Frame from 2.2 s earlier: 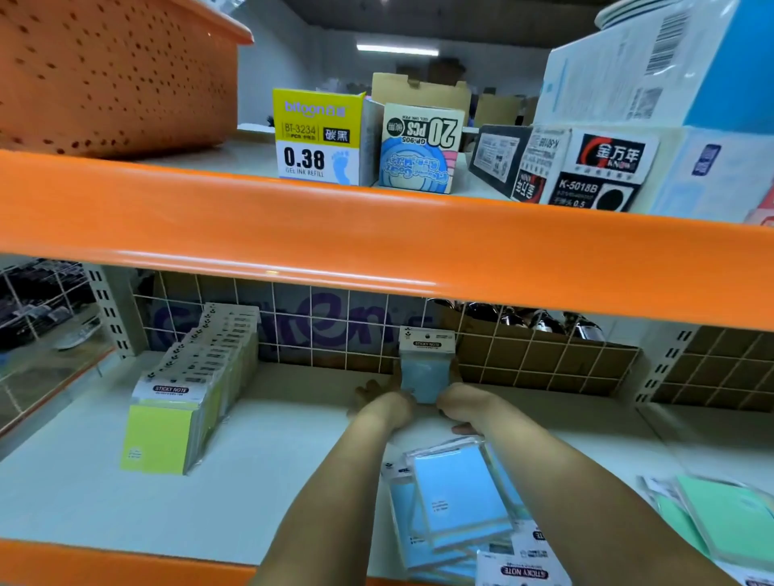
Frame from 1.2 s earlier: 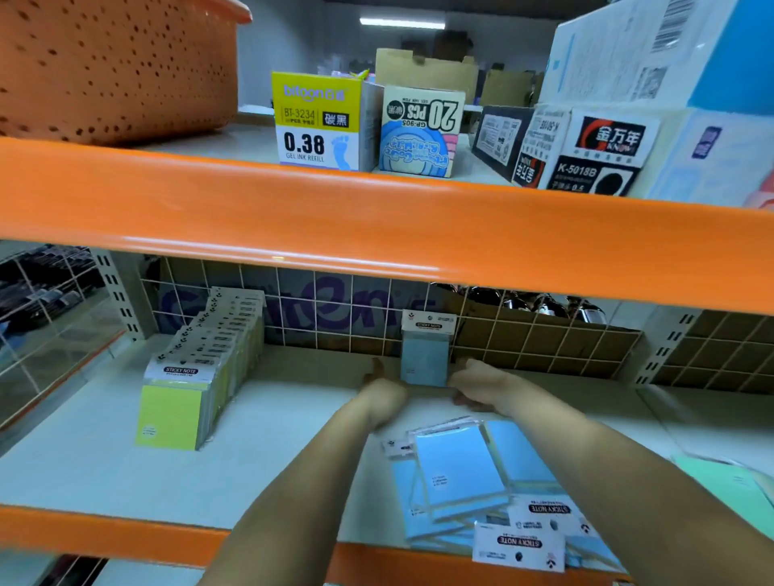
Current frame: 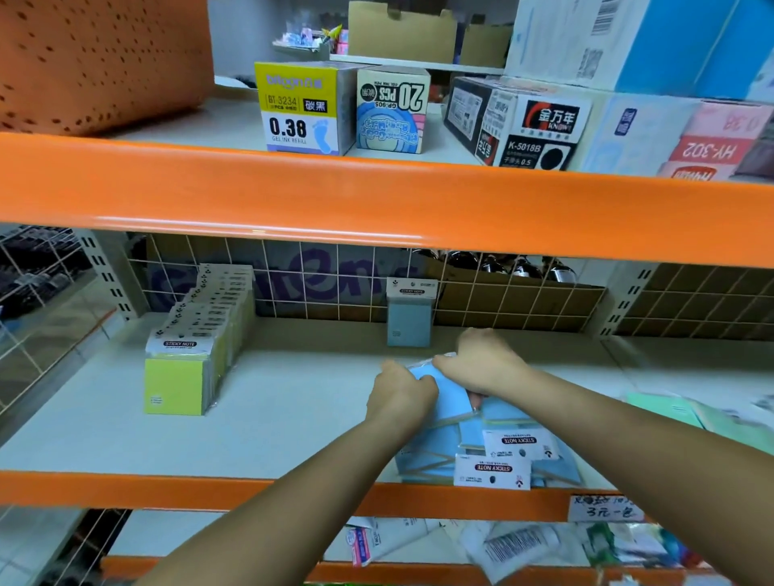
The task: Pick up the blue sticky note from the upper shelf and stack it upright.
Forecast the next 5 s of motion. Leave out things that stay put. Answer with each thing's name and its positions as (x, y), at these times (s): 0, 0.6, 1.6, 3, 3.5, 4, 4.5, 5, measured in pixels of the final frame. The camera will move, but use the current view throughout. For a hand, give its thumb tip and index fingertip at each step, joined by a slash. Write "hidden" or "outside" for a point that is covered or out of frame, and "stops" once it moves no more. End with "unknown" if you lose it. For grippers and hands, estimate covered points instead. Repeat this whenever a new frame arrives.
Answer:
blue sticky note pack: (443, 391) (410, 318) (409, 313) (409, 313) hidden hidden hidden hidden
blue sticky note pack: hidden (434, 399) (434, 399) (421, 363) (407, 320) (409, 311) (407, 308) (404, 305)
left hand: (420, 374)/(399, 373) (402, 327)/(398, 314) (393, 354)/(373, 334) (397, 357)/(398, 357) (390, 342)/(401, 334) (408, 342)/(389, 307) (396, 344)/(375, 312) (398, 347)/(365, 318)
right hand: (440, 356)/(461, 377) (423, 331)/(422, 318) (435, 335)/(430, 327) (435, 352)/(449, 365) (430, 332)/(429, 330) (430, 345)/(428, 325) (425, 357)/(426, 351) (439, 360)/(435, 352)

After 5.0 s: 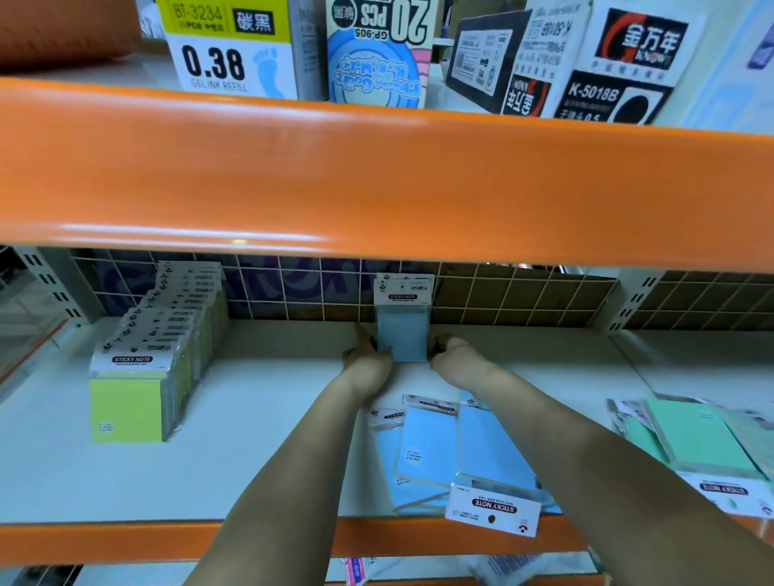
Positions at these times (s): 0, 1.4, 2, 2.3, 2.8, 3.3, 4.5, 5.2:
blue sticky note pack: hidden (454, 367) (434, 361) (417, 341) (423, 328) (403, 334) stops
left hand: (390, 351)/(352, 319) (424, 351)/(426, 342) (415, 362)/(415, 339) (405, 355)/(397, 337) (403, 354)/(389, 344) (399, 370)/(386, 344) (383, 384)/(366, 337) (423, 412)/(417, 416)
right hand: (436, 364)/(431, 354) (473, 347)/(476, 343) (446, 330)/(428, 322) (455, 332)/(488, 327) (450, 332)/(445, 333) (418, 356)/(419, 337) (435, 371)/(437, 357) (468, 409)/(483, 406)

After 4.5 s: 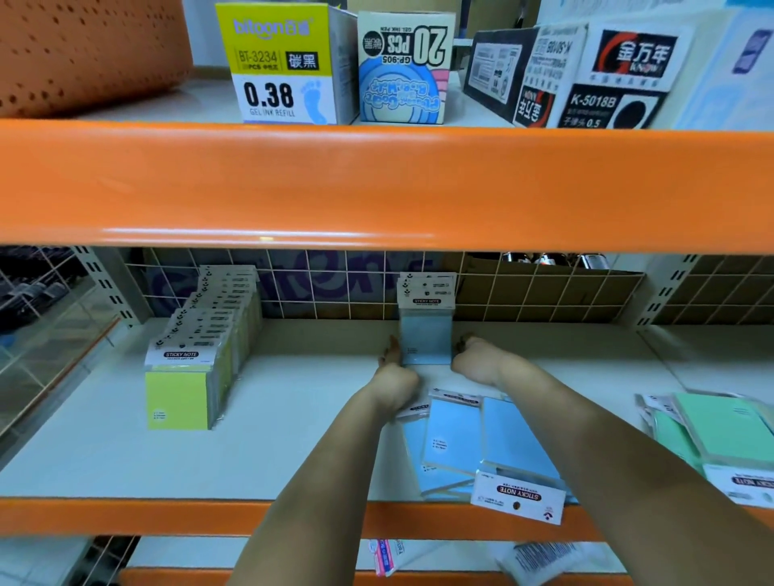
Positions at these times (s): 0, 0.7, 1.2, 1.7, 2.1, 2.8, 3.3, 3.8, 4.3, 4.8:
blue sticky note pack: (516, 453) (516, 453) (531, 457) (513, 432) (466, 364) (429, 333) stops
left hand: (409, 378)/(391, 334) (448, 403)/(442, 406) (513, 455)/(469, 421) (496, 422)/(479, 415) (454, 330)/(438, 303) (429, 366)/(424, 352) (427, 362)/(421, 340) (417, 371)/(418, 341) (416, 385)/(417, 376) (431, 409)/(416, 408)
right hand: (459, 366)/(461, 353) (492, 400)/(507, 399) (503, 450)/(492, 412) (499, 385)/(488, 385) (460, 352)/(459, 342) (444, 339)/(444, 331) (438, 357)/(436, 357) (441, 353)/(450, 354) (464, 362)/(479, 336) (482, 411)/(506, 429)

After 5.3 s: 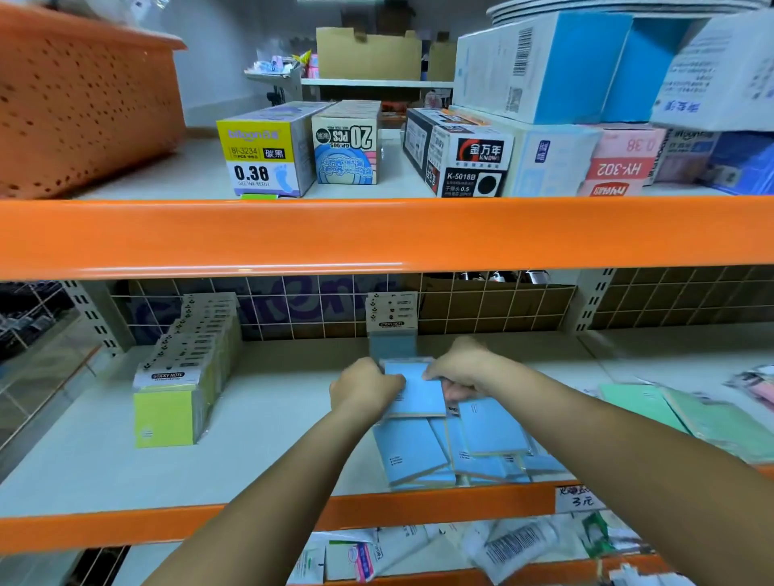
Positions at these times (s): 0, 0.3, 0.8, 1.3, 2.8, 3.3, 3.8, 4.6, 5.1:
blue sticky note pack: (412, 388) (403, 356) (394, 356) (396, 355) (394, 358) hidden hidden hidden hidden
blue sticky note pack: (410, 447) (410, 447) (410, 447) (410, 447) (410, 435) (399, 369) (395, 360) stops
left hand: (396, 378)/(384, 381) (398, 366)/(390, 357) (396, 383)/(390, 359) (389, 384)/(367, 345) (379, 422)/(376, 429) (386, 368)/(380, 362) (382, 378)/(371, 366) (386, 382)/(371, 377) (386, 383)/(366, 375)
right hand: (428, 378)/(441, 377) (431, 357)/(424, 354) (414, 369)/(408, 359) (414, 380)/(413, 367) (413, 418)/(433, 421) (413, 368)/(424, 361) (410, 368)/(421, 353) (406, 381)/(423, 372) (412, 389)/(422, 376)

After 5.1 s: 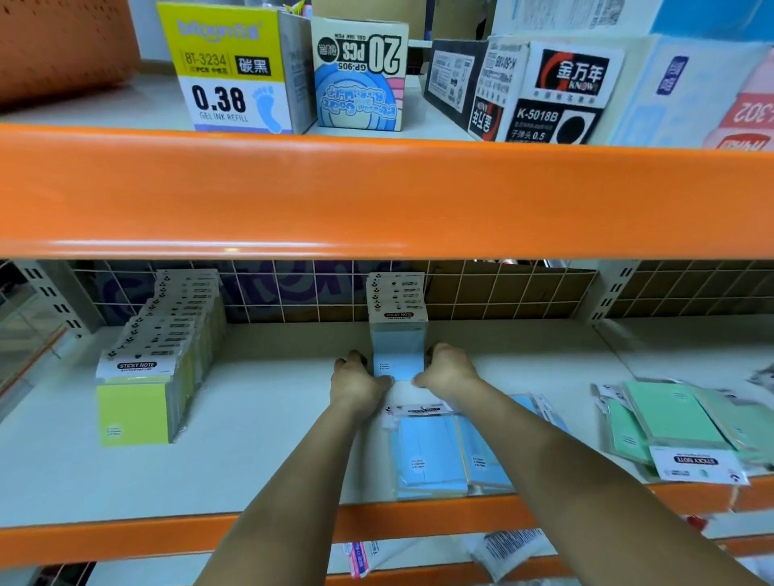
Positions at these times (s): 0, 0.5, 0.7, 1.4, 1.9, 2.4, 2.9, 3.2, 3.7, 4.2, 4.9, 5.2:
blue sticky note pack: (524, 410) (524, 410) (524, 410) (564, 453) (509, 386) (419, 356) (403, 355) stops
blue sticky note pack: hidden hidden (553, 441) (553, 441) (553, 441) (553, 441) (553, 441) (553, 441) (553, 441) (553, 441) (544, 424) (512, 385)
left hand: (388, 375)/(365, 365) (387, 390)/(364, 369) (397, 399)/(378, 375) (530, 463)/(508, 378) (514, 414)/(462, 365) (430, 395)/(398, 354) (405, 389)/(384, 341) (399, 397)/(385, 361) (385, 384)/(364, 365) (495, 406)/(496, 418) (522, 427)/(511, 427) (506, 399)/(485, 393)
right hand: (416, 382)/(427, 367) (432, 379)/(437, 357) (467, 371)/(469, 346) (544, 434)/(570, 438) (511, 377)/(530, 408) (444, 367)/(436, 366) (428, 360)/(427, 357) (419, 373)/(429, 368) (435, 370)/(441, 359) (540, 422)/(570, 422) (559, 409)/(564, 411) (530, 366)/(527, 359)

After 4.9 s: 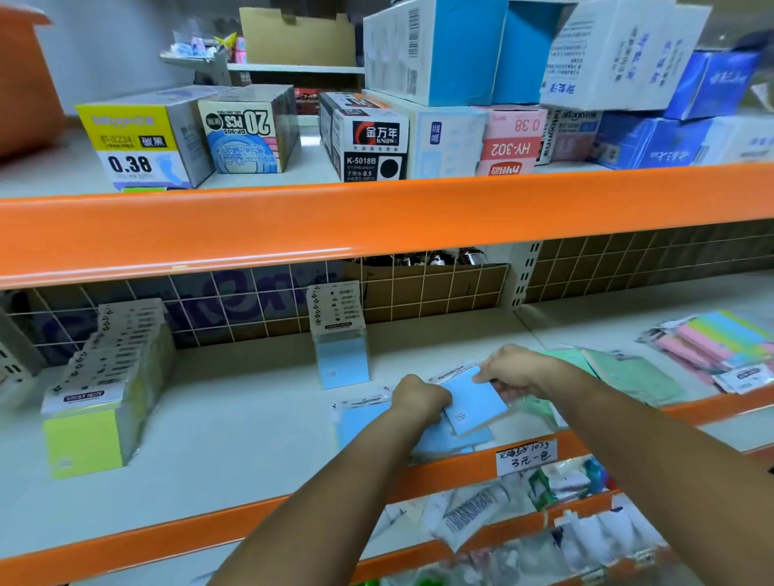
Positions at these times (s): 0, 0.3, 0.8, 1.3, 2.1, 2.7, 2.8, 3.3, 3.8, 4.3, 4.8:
blue sticky note pack: (469, 399) (439, 369) (350, 355) (345, 361) (343, 360) (343, 360) (343, 360) (343, 360) (343, 360) hidden hidden
blue sticky note pack: (447, 440) (447, 440) (447, 440) (447, 440) (447, 440) (445, 423) (451, 421) (451, 415) (389, 356) (348, 358) (346, 365)
left hand: (445, 401)/(437, 403) (429, 380)/(415, 379) (338, 377)/(329, 354) (330, 384)/(323, 351) (327, 392)/(309, 378) (405, 391)/(400, 397) (418, 403)/(414, 404) (425, 431)/(409, 396) (377, 390)/(360, 386) (331, 383)/(327, 369) (328, 387)/(316, 378)
right hand: (477, 382)/(481, 384) (448, 349)/(447, 344) (370, 357)/(361, 348) (370, 371)/(366, 360) (377, 373)/(382, 361) (442, 398)/(474, 394) (444, 413)/(479, 410) (463, 412)/(483, 407) (410, 361)/(408, 359) (367, 364)/(373, 359) (364, 380)/(376, 366)

